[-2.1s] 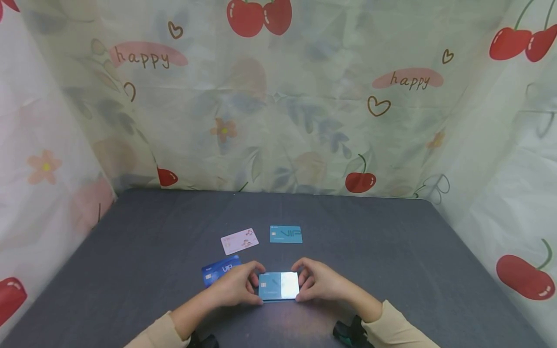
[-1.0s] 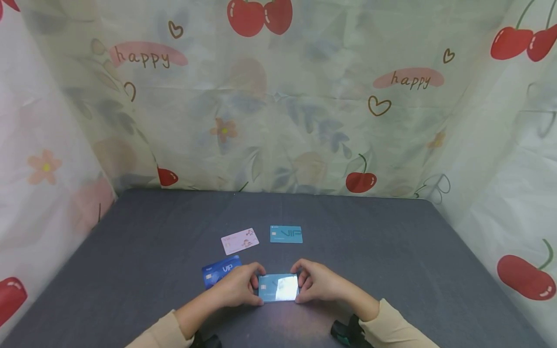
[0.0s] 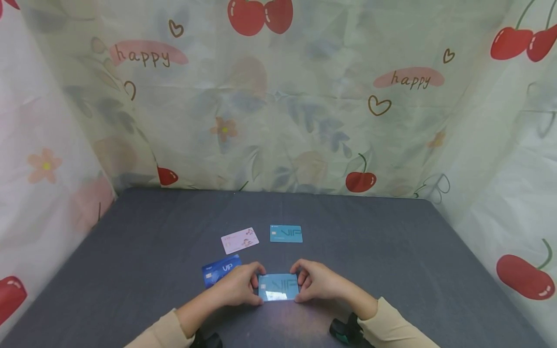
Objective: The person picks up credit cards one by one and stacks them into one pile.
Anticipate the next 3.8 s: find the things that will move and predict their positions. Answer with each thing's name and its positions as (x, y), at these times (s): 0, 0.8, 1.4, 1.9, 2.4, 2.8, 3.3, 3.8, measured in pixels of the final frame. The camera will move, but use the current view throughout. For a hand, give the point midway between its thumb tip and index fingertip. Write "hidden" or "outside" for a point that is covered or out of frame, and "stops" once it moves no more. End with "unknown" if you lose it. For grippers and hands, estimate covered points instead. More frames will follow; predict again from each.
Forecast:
left hand: (266, 284) (266, 285) (266, 285) (266, 284) (266, 284) (265, 281) (264, 272) (267, 261)
right hand: (293, 283) (293, 283) (292, 283) (293, 283) (294, 282) (294, 279) (293, 273) (294, 263)

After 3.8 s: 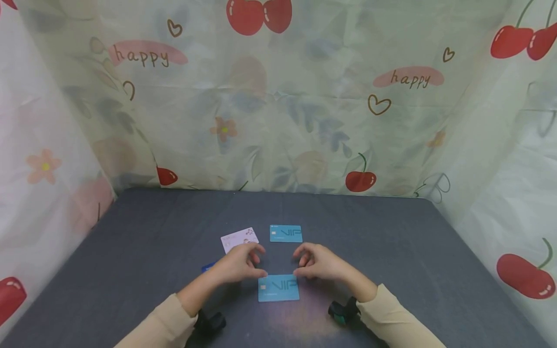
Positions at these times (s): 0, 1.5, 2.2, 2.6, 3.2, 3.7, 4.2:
left hand: (267, 261) (273, 232) stops
right hand: (294, 263) (301, 236) (299, 232) stops

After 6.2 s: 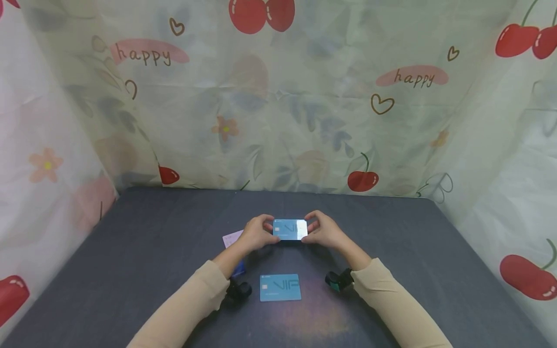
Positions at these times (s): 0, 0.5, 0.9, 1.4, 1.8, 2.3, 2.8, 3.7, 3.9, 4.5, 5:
light blue VIP card: (290, 229) (290, 230) (290, 230) (289, 230) (288, 232) (287, 233) (286, 234) (286, 238) (285, 239) (284, 241) (282, 243)
left hand: (277, 227) (277, 227) (276, 228) (274, 229) (274, 230) (272, 231) (271, 232) (270, 235) (270, 236) (268, 239) (267, 241)
right hand: (303, 228) (304, 227) (304, 228) (303, 229) (302, 229) (302, 230) (301, 232) (300, 235) (300, 235) (298, 238) (297, 240)

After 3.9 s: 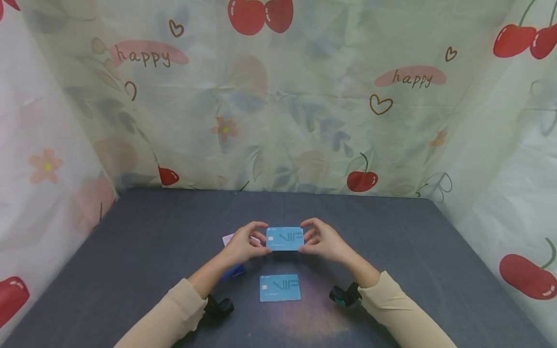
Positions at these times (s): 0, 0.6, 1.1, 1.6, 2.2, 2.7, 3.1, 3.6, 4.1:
light blue VIP card: (285, 239) (284, 241) (282, 244) (281, 246) (281, 252) (280, 256) (279, 260) (280, 265) (280, 270)
left hand: (270, 236) (268, 240) (267, 242) (266, 244) (264, 249) (264, 253) (264, 256) (263, 261) (263, 266)
right hand: (299, 235) (298, 238) (297, 240) (296, 242) (295, 248) (295, 252) (295, 255) (295, 260) (295, 264)

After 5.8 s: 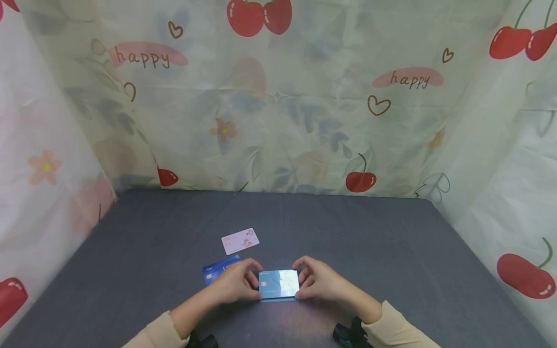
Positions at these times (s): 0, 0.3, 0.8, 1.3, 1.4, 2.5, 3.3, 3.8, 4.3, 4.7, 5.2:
left hand: (263, 280) (262, 282) (263, 284) (264, 286) (264, 285) (264, 284) (253, 269) (237, 251) (224, 241) stops
right hand: (294, 278) (293, 278) (294, 280) (293, 282) (294, 282) (293, 282) (291, 264) (282, 248) (269, 234) (259, 233) (255, 233)

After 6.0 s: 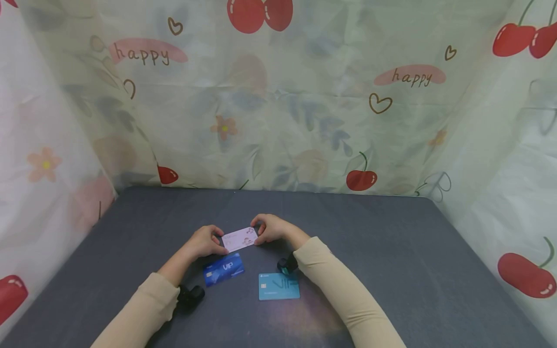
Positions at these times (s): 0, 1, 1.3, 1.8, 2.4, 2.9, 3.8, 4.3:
pink card: (240, 239) (241, 237) (241, 235) (244, 233) (247, 232) (250, 233) (256, 238) (260, 242)
left hand: (227, 241) (229, 239) (230, 236) (232, 234) (235, 232) (236, 232) (241, 237) (245, 240)
right hand: (255, 232) (256, 231) (257, 230) (260, 228) (264, 228) (267, 228) (271, 232) (276, 238)

